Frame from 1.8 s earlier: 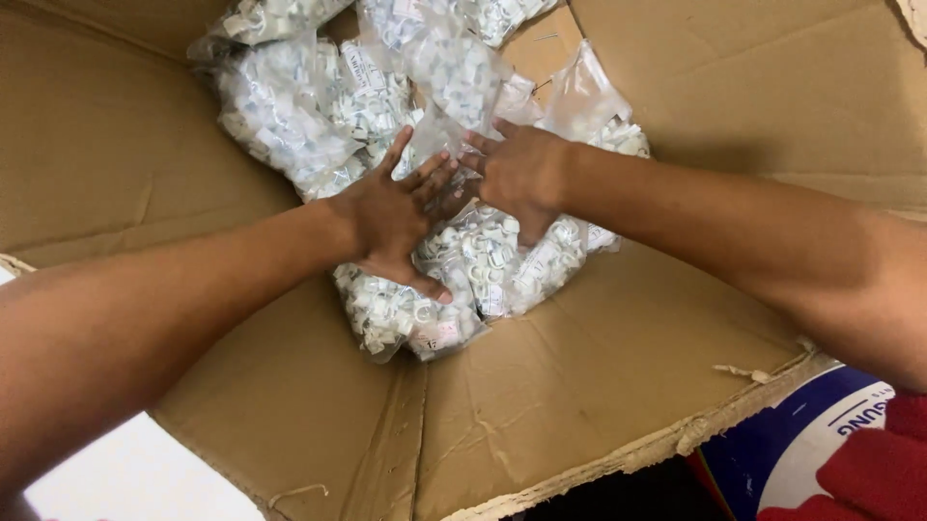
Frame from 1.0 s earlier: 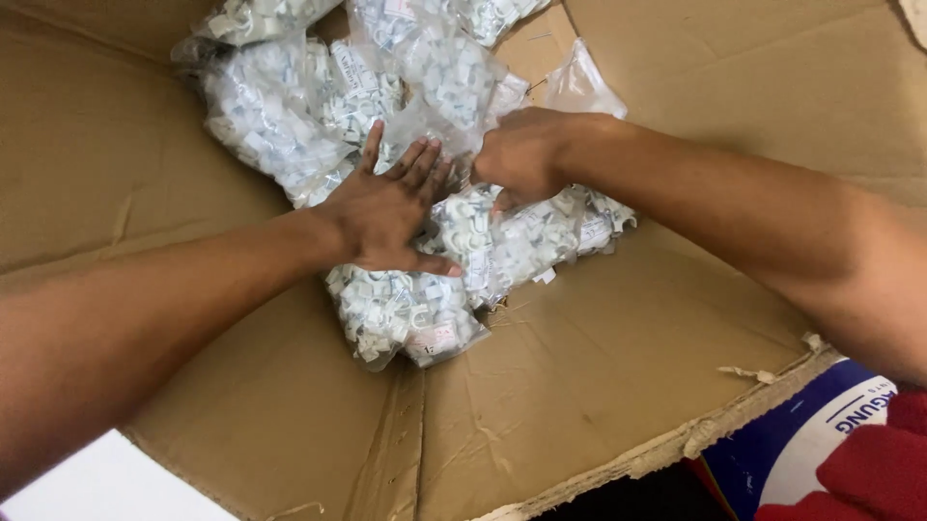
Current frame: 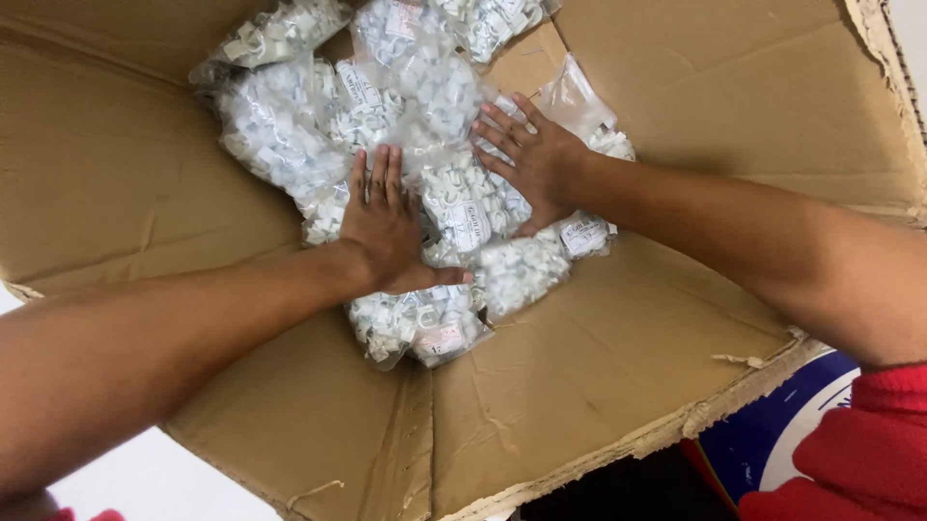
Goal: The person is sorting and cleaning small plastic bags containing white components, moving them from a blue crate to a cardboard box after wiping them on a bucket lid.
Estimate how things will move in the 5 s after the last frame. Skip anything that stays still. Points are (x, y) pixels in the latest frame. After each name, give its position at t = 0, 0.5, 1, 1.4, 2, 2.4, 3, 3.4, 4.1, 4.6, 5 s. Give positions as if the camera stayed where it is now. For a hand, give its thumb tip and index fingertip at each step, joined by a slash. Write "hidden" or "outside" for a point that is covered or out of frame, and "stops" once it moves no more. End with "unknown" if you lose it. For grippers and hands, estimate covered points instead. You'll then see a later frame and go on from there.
clear bag of white ring clips: (461, 203) (443, 160) (673, 238) hidden outside outside outside outside outside outside outside
left hand: (472, 282)/(416, 178) (474, 242)/(406, 100) (783, 323)/outside outside outside outside outside outside outside outside outside
right hand: (512, 242)/(472, 151) (473, 214)/(456, 123) (624, 228)/(691, 93) outside outside outside outside outside outside outside outside

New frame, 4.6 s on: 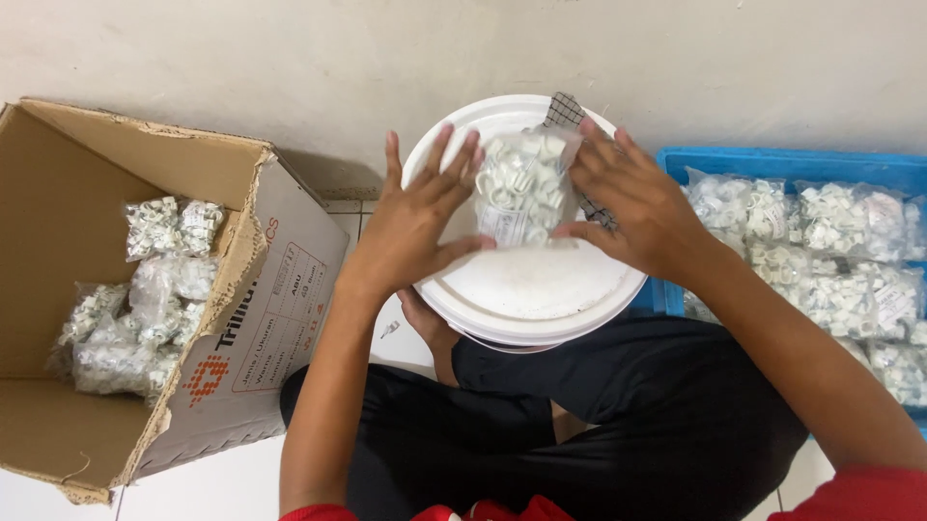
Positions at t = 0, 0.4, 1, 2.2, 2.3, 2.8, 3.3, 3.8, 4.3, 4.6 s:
clear bag of white ring clips: (521, 188) (529, 199) (529, 213) (530, 223) (529, 222) (522, 230) (518, 236) (522, 221) (519, 229) (506, 234)
gray checkered cloth: (575, 137) (575, 137) (575, 137) (604, 146) (583, 167) (538, 208) (542, 180) (545, 153) (572, 157) (569, 148)
left hand: (497, 245)/(488, 166) (499, 251)/(498, 179) (508, 207)/(480, 222) (542, 290)/(503, 150) (540, 292)/(499, 151) (528, 280)/(490, 143) (540, 289)/(496, 150) (537, 290)/(496, 159) (520, 299)/(479, 173) (503, 299)/(445, 184)
right hand: (553, 233)/(559, 174) (559, 237)/(567, 202) (566, 213)/(580, 246) (612, 159)/(606, 136) (584, 184)/(575, 151) (520, 265)/(494, 236) (531, 219)/(504, 181) (541, 181)/(522, 161) (579, 215)/(575, 198) (550, 270)/(550, 191)

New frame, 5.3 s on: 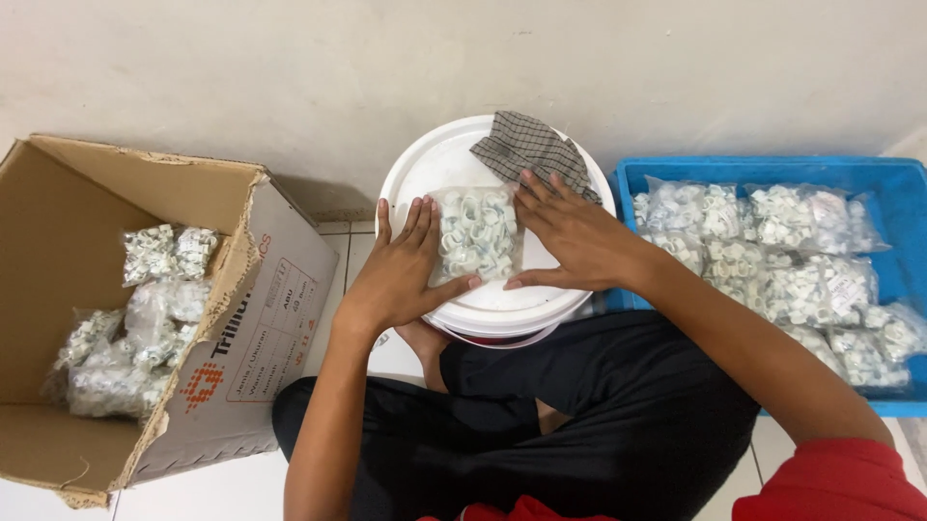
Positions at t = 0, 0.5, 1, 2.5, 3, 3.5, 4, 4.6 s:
clear bag of white ring clips: (477, 233) (634, 216) (773, 286) (739, 273) stops
left hand: (483, 289)/(439, 213) (652, 278)/(618, 173) (804, 330)/(815, 238) (756, 330)/(777, 253) (366, 346)/(317, 265) (82, 352)/(8, 305) (97, 289)/(53, 247) (188, 308)/(161, 297)
right hand: (508, 290)/(511, 207) (684, 300)/(719, 178) (840, 356)/(902, 274) (768, 370)/(791, 265) (370, 346)/(316, 251) (93, 350)/(10, 285) (85, 262)/(28, 216) (237, 290)/(200, 278)

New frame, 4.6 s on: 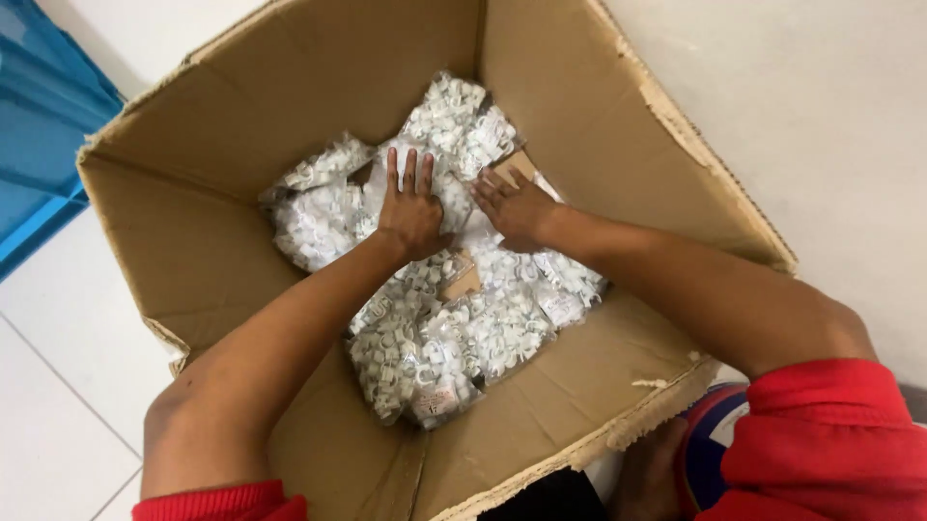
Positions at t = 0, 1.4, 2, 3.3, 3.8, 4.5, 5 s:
cloudy plastic bag of white clips: (453, 200) (456, 205) (440, 162) outside outside outside outside
left hand: (452, 240)/(430, 194) (458, 250)/(429, 185) (450, 218)/(420, 117) outside outside outside outside
right hand: (502, 246)/(474, 194) (506, 222)/(491, 190) (470, 188)/(465, 137) outside outside outside outside

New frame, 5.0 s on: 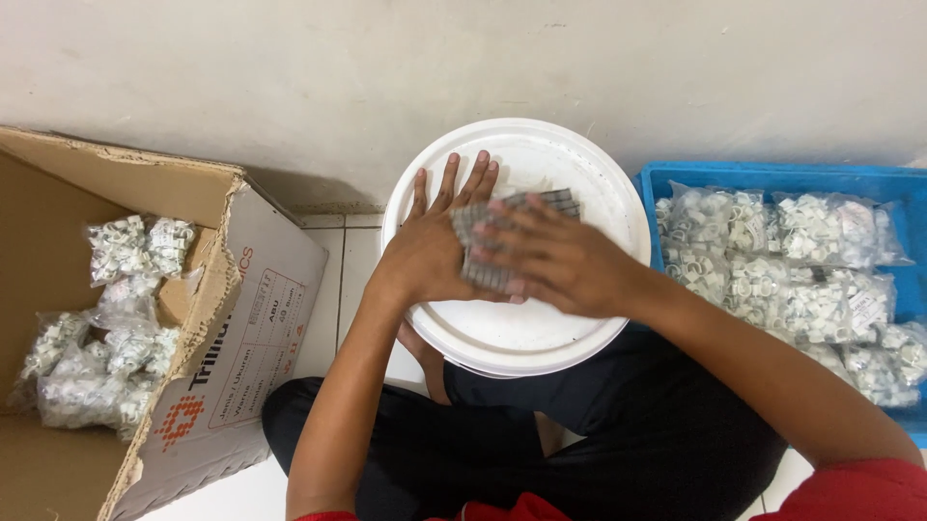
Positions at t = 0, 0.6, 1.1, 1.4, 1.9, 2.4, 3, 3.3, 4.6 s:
cloudy plastic bag of white clips: (504, 246) (507, 241) (506, 233) (506, 236) (508, 225) (512, 245) (508, 256) (514, 250) (515, 268)
gray checkered cloth: (510, 236) (567, 174) (574, 177) (574, 177) (574, 177) (574, 177) (574, 177) (574, 177) (532, 232)
left hand: (512, 304)/(496, 170) (522, 306)/(493, 171) (522, 284)/(477, 175) (499, 287)/(466, 198) (496, 289)/(485, 191) (475, 227)/(486, 237) (497, 277)/(483, 244) (503, 318)/(474, 218) (523, 311)/(504, 184)
right hand: (507, 286)/(473, 254) (545, 232)/(529, 205) (541, 269)/(546, 200) (540, 272)/(547, 205) (536, 275)/(534, 218) (549, 256)/(540, 254) (533, 279)/(542, 245) (554, 280)/(541, 221) (528, 249)/(498, 210)

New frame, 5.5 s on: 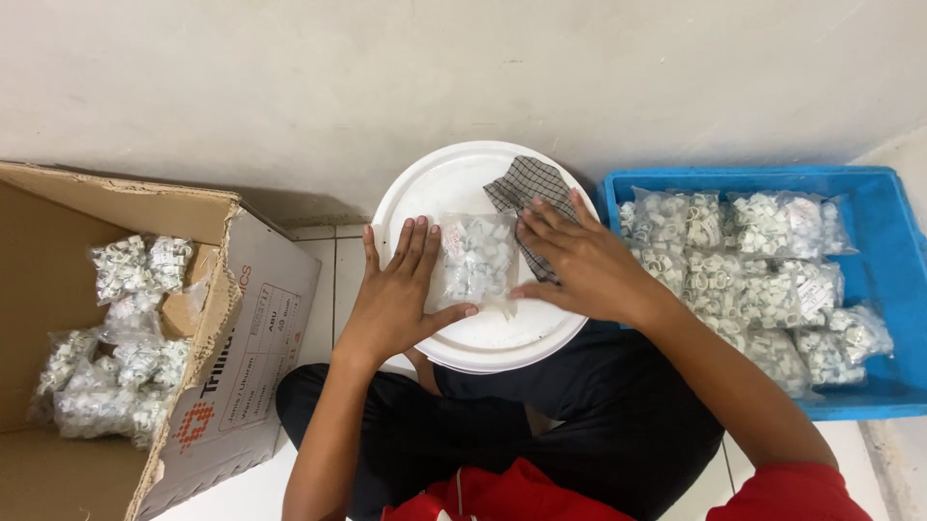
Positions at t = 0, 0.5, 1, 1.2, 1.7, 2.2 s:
cloudy plastic bag of white clips: (477, 259) (487, 252) (652, 225) (734, 229) (698, 233) (667, 218)
left hand: (479, 313)/(436, 231) (499, 310)/(448, 237) (621, 297)/(608, 205) (720, 289)/(696, 201) (688, 280)/(678, 209) (674, 264)/(634, 200)
right hand: (512, 300)/(515, 233) (510, 301)/(511, 219) (664, 294)/(706, 195) (734, 290)/(793, 203) (698, 273)/(725, 221) (673, 254)/(698, 204)

